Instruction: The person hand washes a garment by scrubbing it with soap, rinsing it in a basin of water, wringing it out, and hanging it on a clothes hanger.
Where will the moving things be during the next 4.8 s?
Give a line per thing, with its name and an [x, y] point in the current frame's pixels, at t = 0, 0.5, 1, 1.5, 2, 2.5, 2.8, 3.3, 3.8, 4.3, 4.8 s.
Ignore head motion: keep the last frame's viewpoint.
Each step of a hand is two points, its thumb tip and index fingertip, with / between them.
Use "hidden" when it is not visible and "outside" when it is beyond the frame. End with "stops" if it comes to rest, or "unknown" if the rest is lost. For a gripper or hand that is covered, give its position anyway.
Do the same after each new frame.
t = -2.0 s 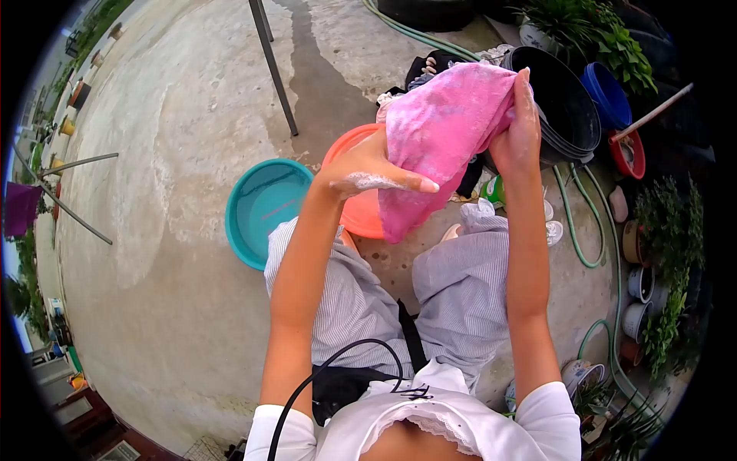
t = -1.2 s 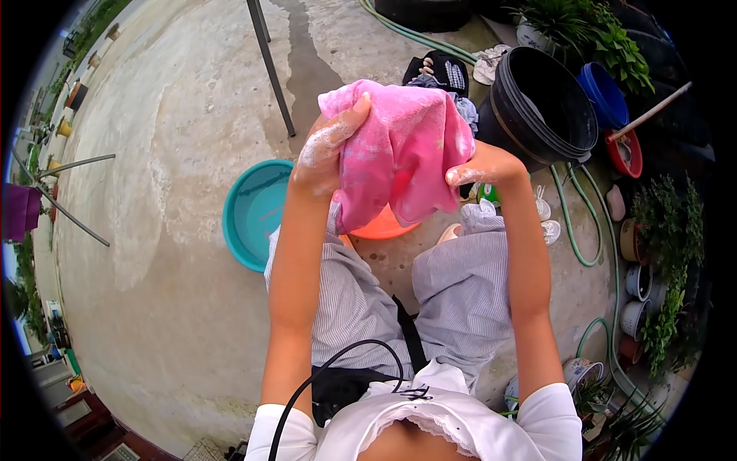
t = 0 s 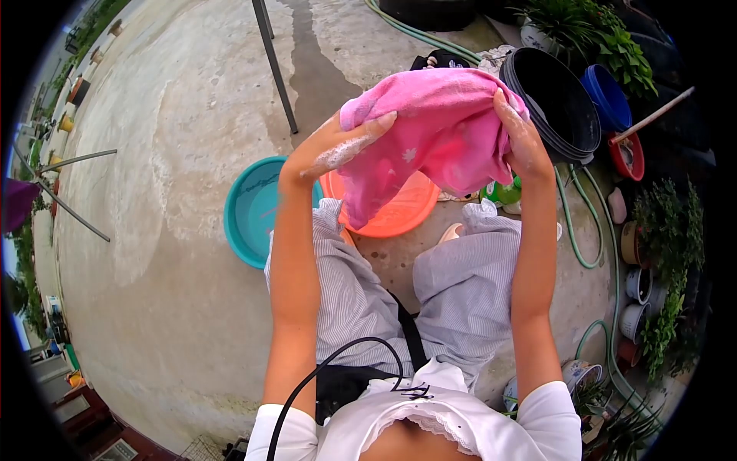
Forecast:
pink patterned garment: [428, 129] [418, 115] [418, 134] [412, 132] [424, 149] [436, 140] [443, 135] [431, 136] [429, 122] [420, 113] [422, 122]
left hand: [392, 109]/[394, 98] [352, 77]/[364, 68] [365, 105]/[375, 99] [348, 108]/[370, 108] [387, 70]/[394, 113] [408, 78]/[410, 117] [424, 86]/[432, 121] [409, 81]/[417, 115] [376, 77]/[394, 89] [369, 79]/[390, 77] [381, 79]/[396, 84]
right hand: [497, 90]/[478, 85] [492, 85]/[477, 59] [541, 131]/[475, 106] [515, 147]/[476, 118] [392, 156]/[410, 155] [409, 135]/[425, 148] [443, 80]/[446, 108] [428, 91]/[438, 114] [495, 76]/[481, 71] [470, 103]/[459, 85] [472, 108]/[465, 94]

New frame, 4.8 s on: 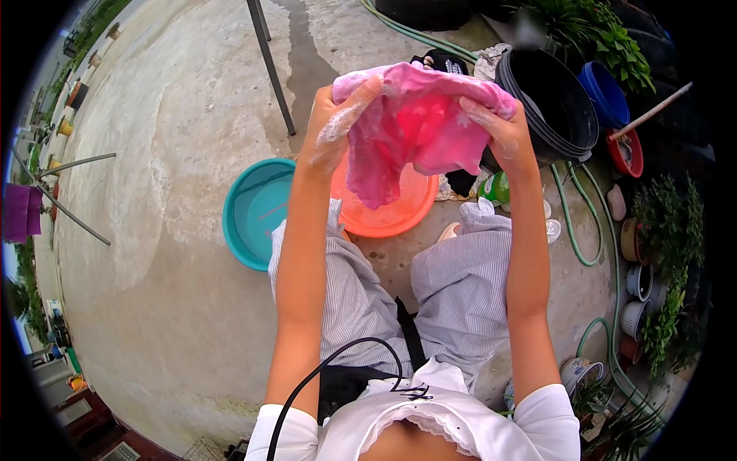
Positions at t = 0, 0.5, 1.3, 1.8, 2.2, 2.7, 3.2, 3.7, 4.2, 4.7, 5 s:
pink patterned garment: [415, 121] [402, 127] [399, 144] [387, 146] [383, 136] [404, 126] [431, 128] [430, 125] [404, 134] [374, 150] [400, 141]
left hand: [373, 79]/[388, 83] [356, 71]/[372, 74] [328, 58]/[343, 81] [339, 59]/[353, 87] [330, 60]/[349, 83] [339, 59]/[352, 95] [397, 74]/[403, 115] [409, 86]/[410, 119] [382, 85]/[394, 108] [366, 87]/[366, 109] [384, 97]/[397, 117]
right hand: [465, 106]/[458, 92] [445, 113]/[437, 95] [493, 129]/[412, 122] [426, 131]/[393, 130] [411, 143]/[398, 119] [453, 122]/[437, 103] [413, 106]/[432, 122] [403, 109]/[423, 130] [372, 126]/[397, 142] [348, 147]/[373, 154] [400, 91]/[408, 115]

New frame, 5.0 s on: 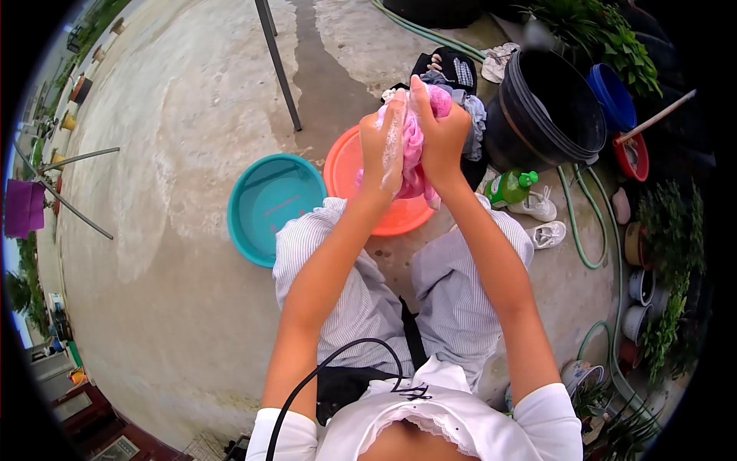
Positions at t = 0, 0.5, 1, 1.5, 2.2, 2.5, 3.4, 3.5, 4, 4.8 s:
pink patterned garment: [412, 141] [420, 140] [428, 141] [420, 136] [414, 181] [420, 171] [427, 142] [417, 136] stops
left hand: [397, 96]/[410, 116] [400, 96]/[419, 107] [411, 95]/[426, 111] [408, 87]/[420, 108] [415, 96]/[410, 128] [411, 90]/[415, 121] [415, 97]/[427, 115] [398, 88]/[408, 114] [390, 87]/[404, 110] [400, 90]/[416, 103]
right hand: [414, 90]/[420, 114] [421, 89]/[427, 115] [429, 88]/[434, 116] [392, 128]/[415, 141] [400, 161]/[410, 172] [432, 118]/[418, 127] [432, 87]/[436, 117] [386, 132]/[408, 146] [394, 121]/[408, 139] [408, 98]/[420, 123]

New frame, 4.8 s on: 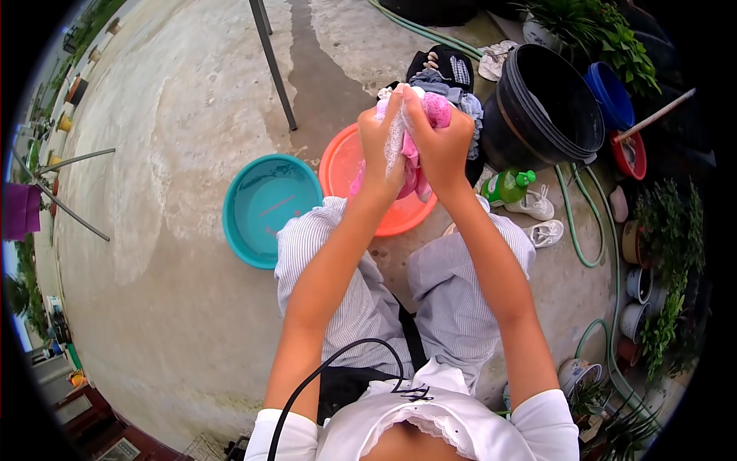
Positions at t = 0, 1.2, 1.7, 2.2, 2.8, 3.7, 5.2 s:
pink patterned garment: [412, 138] [431, 140] [420, 132] [419, 130] [426, 138] [398, 136] [407, 132]
left hand: [396, 91]/[412, 104] [411, 87]/[418, 115] [388, 92]/[407, 105] [385, 86]/[396, 106] [397, 93]/[412, 115] [372, 83]/[381, 112] [383, 82]/[395, 99]
right hand: [404, 99]/[417, 124] [445, 87]/[448, 114] [394, 120]/[413, 138] [389, 114]/[408, 132] [422, 83]/[426, 115] [371, 131]/[390, 144] [384, 116]/[396, 140]

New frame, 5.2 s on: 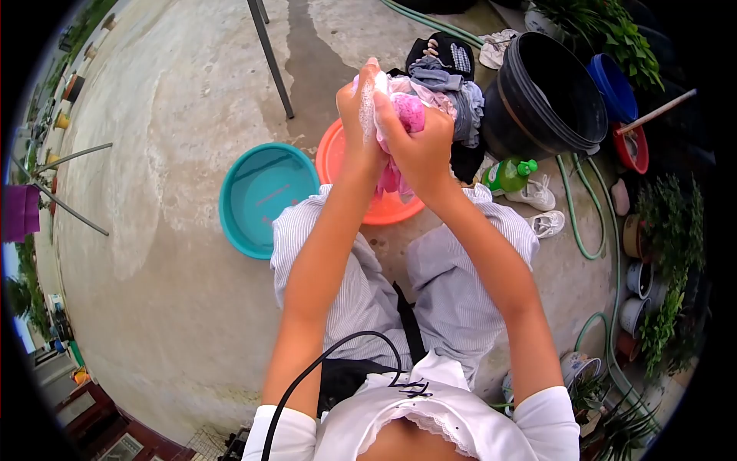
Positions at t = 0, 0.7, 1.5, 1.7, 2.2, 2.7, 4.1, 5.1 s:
pink patterned garment: [403, 118] [402, 111] [409, 130] [393, 118] [394, 121] [404, 113] [425, 129] [411, 125]
left hand: [378, 65]/[391, 83] [376, 72]/[391, 86] [390, 72]/[403, 96] [369, 67]/[382, 89] [373, 63]/[381, 88] [379, 67]/[391, 87] [404, 79]/[419, 100] [394, 69]/[408, 92]
right hand: [379, 100]/[392, 126] [380, 91]/[399, 115] [403, 73]/[414, 101] [372, 104]/[391, 124] [366, 116]/[390, 134] [379, 95]/[394, 118] [419, 64]/[421, 98] [402, 81]/[414, 106]

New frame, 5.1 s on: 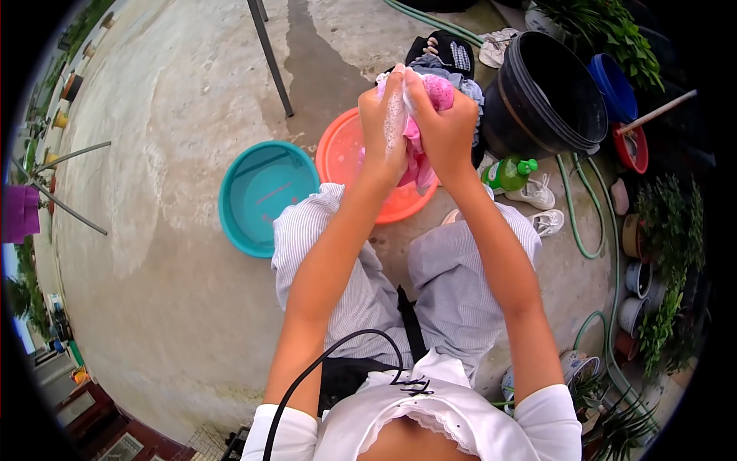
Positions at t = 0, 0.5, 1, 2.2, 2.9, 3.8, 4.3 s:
pink patterned garment: [415, 124] [413, 121] [408, 126] [425, 133] [398, 133] [414, 130] [413, 130]
left hand: [398, 68]/[411, 91] [387, 64]/[398, 92] [385, 65]/[393, 86] [396, 63]/[406, 89] [395, 71]/[405, 88] [395, 76]/[414, 93] [397, 74]/[415, 88]
right hand: [406, 80]/[418, 105] [386, 108]/[406, 129] [379, 117]/[399, 136] [455, 72]/[443, 96] [373, 131]/[404, 145] [410, 74]/[423, 101] [411, 78]/[422, 108]

